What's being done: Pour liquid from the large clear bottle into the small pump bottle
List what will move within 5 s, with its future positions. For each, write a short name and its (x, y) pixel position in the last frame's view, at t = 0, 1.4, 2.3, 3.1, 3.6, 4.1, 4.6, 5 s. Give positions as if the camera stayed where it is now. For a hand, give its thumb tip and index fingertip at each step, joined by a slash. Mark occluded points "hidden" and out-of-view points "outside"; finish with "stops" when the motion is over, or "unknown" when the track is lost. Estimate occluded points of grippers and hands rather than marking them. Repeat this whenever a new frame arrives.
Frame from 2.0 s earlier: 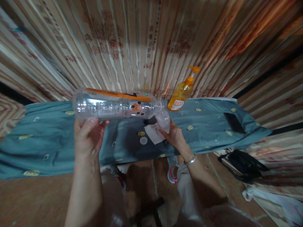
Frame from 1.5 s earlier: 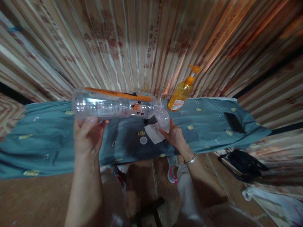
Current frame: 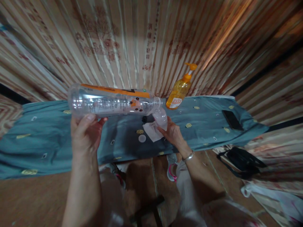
large clear bottle with orange and grey label: (114, 102) (111, 102) (113, 102) (111, 97) stops
left hand: (98, 114)/(79, 97) (94, 115)/(76, 97) (97, 114)/(81, 96) (90, 109)/(75, 92) (87, 106)/(75, 92) (89, 106)/(73, 87) (90, 106)/(74, 88) (91, 107)/(76, 89)

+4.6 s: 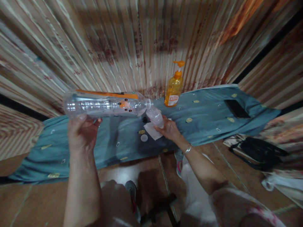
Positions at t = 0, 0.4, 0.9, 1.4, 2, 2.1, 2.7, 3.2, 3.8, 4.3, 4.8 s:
left hand: (90, 115)/(76, 102) (91, 115)/(78, 102) (91, 117)/(77, 103) (91, 117)/(80, 108) (92, 117)/(77, 104) (93, 117)/(77, 103) (92, 117)/(86, 116) (93, 117)/(78, 103) (93, 116)/(79, 104) (93, 115)/(78, 100) (92, 115)/(76, 99)

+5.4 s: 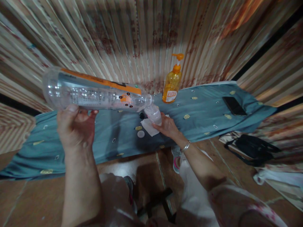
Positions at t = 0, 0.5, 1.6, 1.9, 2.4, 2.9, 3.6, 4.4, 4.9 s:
large clear bottle with orange and grey label: (99, 93) (99, 92) (98, 90) (98, 89) (98, 88) stops
left hand: (82, 107)/(66, 92) (83, 106)/(65, 90) (87, 109)/(70, 99) (93, 109)/(69, 94) (94, 107)/(70, 94) (94, 105)/(69, 91) (93, 106)/(69, 89) (93, 105)/(78, 100) (95, 105)/(79, 100)

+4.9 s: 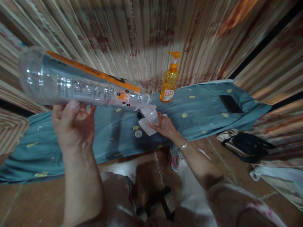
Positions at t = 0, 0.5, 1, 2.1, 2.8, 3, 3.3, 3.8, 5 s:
left hand: (87, 105)/(71, 100) (87, 104)/(70, 100) (88, 105)/(68, 96) (86, 104)/(63, 92) (84, 105)/(68, 97) (84, 105)/(69, 99) (85, 106)/(68, 101) (86, 105)/(72, 102) (87, 106)/(68, 99)

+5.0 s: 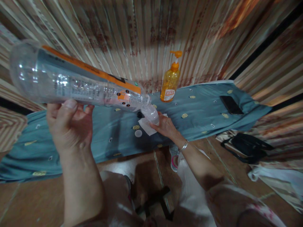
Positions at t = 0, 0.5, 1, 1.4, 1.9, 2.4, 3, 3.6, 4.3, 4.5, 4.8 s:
left hand: (86, 104)/(67, 97) (86, 104)/(66, 97) (86, 104)/(66, 97) (87, 103)/(67, 98) (86, 104)/(68, 96) (85, 105)/(72, 103) (86, 104)/(70, 99) (85, 104)/(68, 98) (86, 105)/(66, 98) (86, 104)/(66, 96) (84, 103)/(65, 93)

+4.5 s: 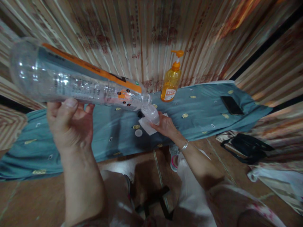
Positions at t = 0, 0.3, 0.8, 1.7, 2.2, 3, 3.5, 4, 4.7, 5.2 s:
large clear bottle with orange and grey label: (87, 81) (86, 79) (86, 77) (85, 75) (85, 74) (85, 70) (85, 69) (85, 68) (87, 84) (97, 103)
left hand: (86, 103)/(67, 95) (85, 102)/(66, 92) (84, 100)/(62, 90) (82, 99)/(62, 90) (82, 99)/(66, 97) (77, 96)/(64, 93) (79, 96)/(63, 92) (82, 96)/(61, 91) (86, 101)/(69, 93) (77, 104)/(84, 105)

